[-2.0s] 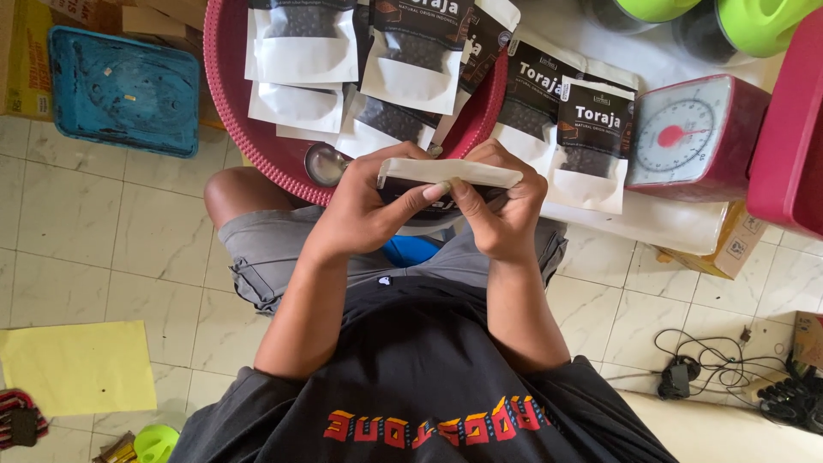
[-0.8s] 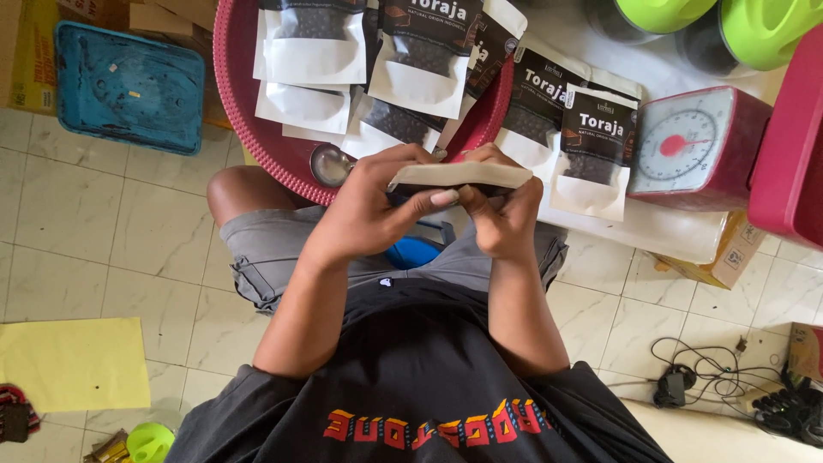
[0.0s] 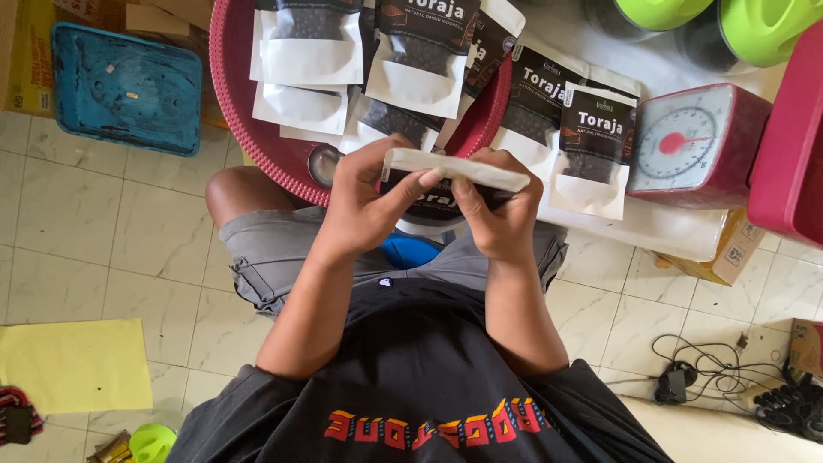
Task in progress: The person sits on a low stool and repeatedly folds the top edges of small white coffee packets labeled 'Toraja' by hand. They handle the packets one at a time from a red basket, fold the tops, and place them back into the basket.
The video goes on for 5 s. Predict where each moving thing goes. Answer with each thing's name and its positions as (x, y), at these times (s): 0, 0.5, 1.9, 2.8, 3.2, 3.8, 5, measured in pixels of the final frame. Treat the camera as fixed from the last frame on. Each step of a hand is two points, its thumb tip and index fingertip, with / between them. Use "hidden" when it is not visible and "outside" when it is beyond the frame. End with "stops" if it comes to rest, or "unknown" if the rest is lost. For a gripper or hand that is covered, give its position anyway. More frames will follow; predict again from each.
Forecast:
black and white Toraja coffee packet: (450, 188) (451, 199) (462, 183) (457, 193) (456, 191) (459, 177) (408, 156)
left hand: (435, 170)/(431, 171) (449, 185)/(446, 190) (417, 170)/(414, 178) (457, 187)/(454, 193) (458, 188)/(455, 186) (421, 171)/(411, 171) (344, 133)/(340, 140)
right hand: (453, 176)/(461, 178) (442, 186)/(453, 191) (517, 169)/(511, 173) (454, 187)/(463, 188) (452, 185)/(466, 190) (510, 165)/(497, 168) (435, 189)/(436, 174)

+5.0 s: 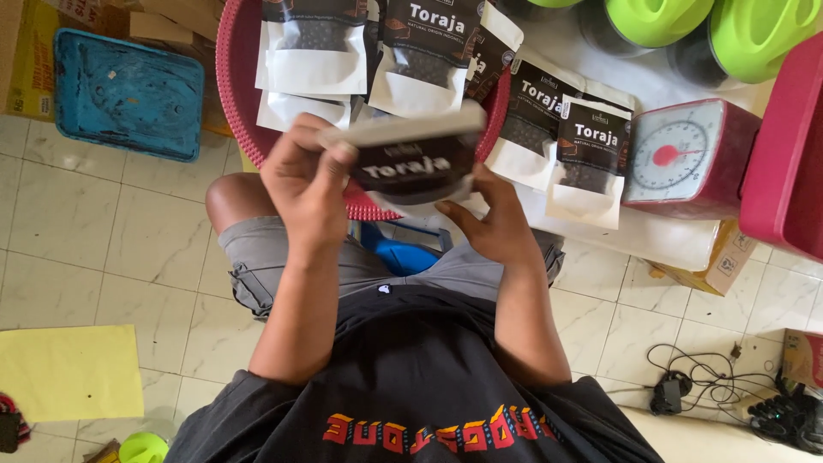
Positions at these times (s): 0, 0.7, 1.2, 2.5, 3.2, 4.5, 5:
black and white Toraja coffee packet: (409, 165) (438, 55) stops
black and white Toraja coffee packet: (590, 161) (590, 161) (603, 162) (535, 212) (463, 208) (434, 204) (446, 199)
left hand: (349, 142)/(345, 148) (316, 134)/(270, 90) (468, 175)/(470, 156) (527, 230)/(513, 164) (462, 191)/(457, 192) (438, 193)/(428, 195) (418, 193)/(414, 189)
right hand: (436, 197)/(437, 182) (483, 121)/(506, 87) (565, 197)/(601, 177) (566, 222)/(566, 203) (455, 195)/(472, 203) (458, 195)/(463, 196) (483, 186)/(491, 187)

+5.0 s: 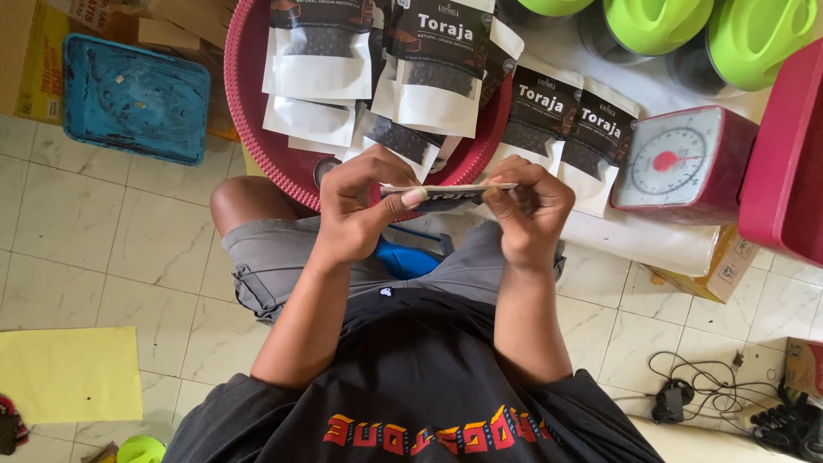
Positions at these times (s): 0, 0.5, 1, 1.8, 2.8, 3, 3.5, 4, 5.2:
black and white Toraja coffee packet: (449, 197) (460, 189) (468, 203) (468, 197) (467, 210) (459, 213) (458, 207) (475, 208) (470, 203)
left hand: (421, 192)/(416, 188) (407, 167)/(405, 176) (460, 208)/(449, 191) (438, 191)/(433, 187) (466, 216)/(461, 205) (458, 212)/(453, 206) (461, 211)/(454, 205) (459, 205)/(452, 199) (433, 200)/(420, 192)
right hand: (485, 187)/(492, 188) (500, 186)/(504, 188) (459, 200)/(470, 201) (510, 191)/(512, 193) (485, 202)/(493, 206) (475, 209)/(483, 209) (495, 201)/(497, 202) (487, 196)/(489, 200) (513, 192)/(520, 195)

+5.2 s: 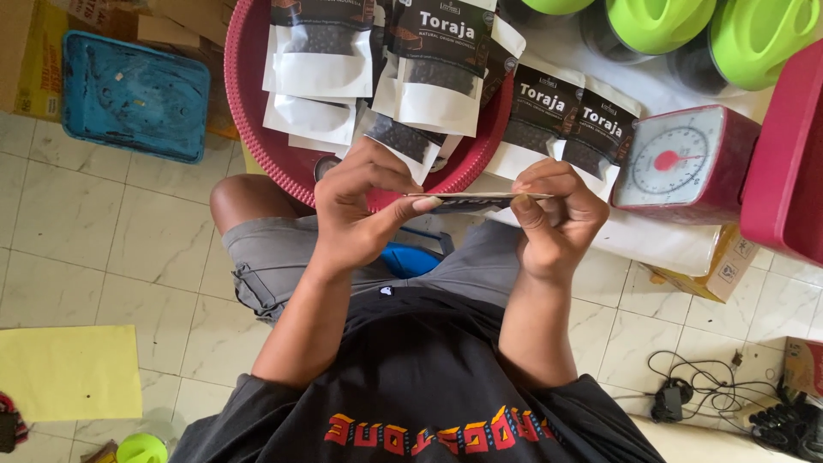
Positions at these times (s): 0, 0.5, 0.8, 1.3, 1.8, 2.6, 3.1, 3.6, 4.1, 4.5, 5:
black and white Toraja coffee packet: (473, 202) (464, 199) (455, 199) (456, 214) (457, 213) (481, 209) (485, 220) (467, 215) (463, 209) (469, 209) (476, 219)
left hand: (436, 199)/(423, 190) (415, 180)/(410, 184) (420, 188)/(409, 164) (454, 210)/(449, 203) (454, 211)/(450, 207) (447, 200)/(441, 200) (459, 211)/(458, 205) (455, 210)/(448, 208) (446, 205)/(444, 205) (439, 207)/(451, 205) (451, 209)/(460, 203)
right hand: (516, 191)/(523, 194) (489, 204)/(498, 199) (484, 195)/(494, 208) (467, 214)/(468, 206) (481, 210)/(488, 209) (525, 209)/(523, 205) (482, 213)/(494, 212) (473, 213)/(488, 213) (502, 203)/(509, 204) (521, 195)/(517, 200) (478, 229)/(490, 213)

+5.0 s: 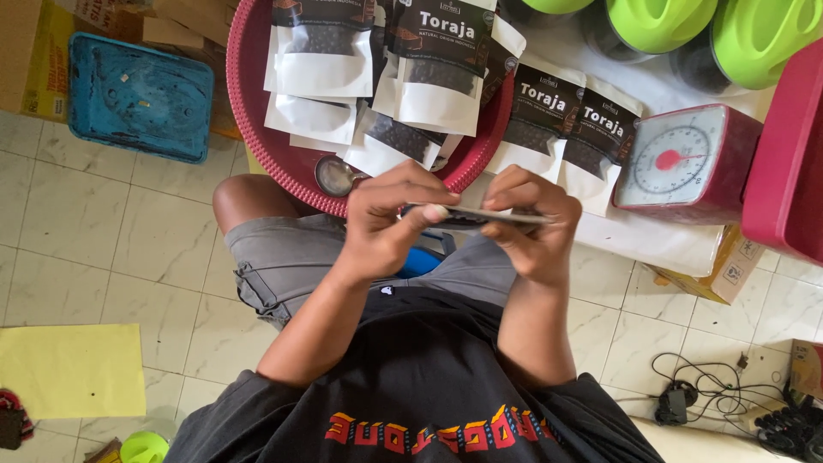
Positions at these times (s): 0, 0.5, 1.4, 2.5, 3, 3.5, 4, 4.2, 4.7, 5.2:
black and white Toraja coffee packet: (473, 217) (470, 223) (470, 205) (437, 111) (447, 43) stops
black and white Toraja coffee packet: (540, 125) (540, 125) (540, 125) (540, 125) (540, 125) (540, 125) (547, 117) (542, 127) (659, 115) (435, 156)
left hand: (447, 206)/(457, 200) (468, 223)/(459, 217) (445, 207)/(439, 207) (278, 125)/(260, 89) (288, 131)/(281, 104) (368, 138)/(380, 131) (366, 141)/(377, 132) (369, 141)/(382, 134) (398, 154)/(410, 144) (431, 171)/(424, 142)
right hand: (475, 226)/(487, 210) (454, 221)/(468, 219) (520, 196)/(514, 199) (463, 174)/(463, 183) (502, 124)/(509, 105) (549, 163)/(568, 148) (541, 164)/(580, 138) (576, 165)/(576, 145) (619, 182)/(638, 171) (470, 194)/(474, 185)

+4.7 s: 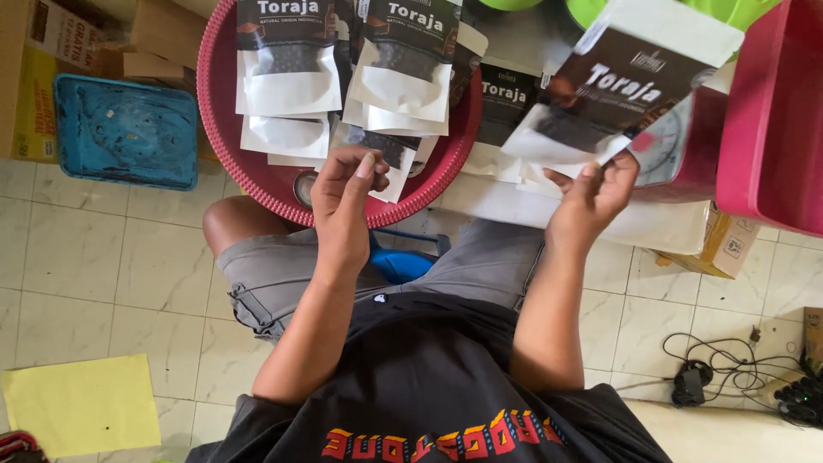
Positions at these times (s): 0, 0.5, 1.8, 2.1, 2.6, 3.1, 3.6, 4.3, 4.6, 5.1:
black and white Toraja coffee packet: (613, 100) (388, 163) (392, 199) (393, 211) (385, 213) (383, 208) (399, 196) (413, 194) (413, 194) (416, 210)
left hand: (364, 163)/(375, 152) (395, 177)/(387, 149) (395, 190)/(396, 185) (407, 208)/(399, 197) (395, 194)/(399, 196) (389, 190)/(393, 188) (386, 189)/(386, 188) (372, 181)/(378, 180) (374, 180)/(379, 178) (422, 206)/(414, 193)
right hand: (594, 169)/(611, 156) (442, 196)/(446, 186) (414, 193)/(422, 182) (410, 187)/(419, 191) (399, 200)/(409, 200) (397, 190)/(404, 196) (427, 183)/(431, 183) (467, 168)/(475, 170) (470, 168)/(471, 171) (413, 201)/(427, 203)

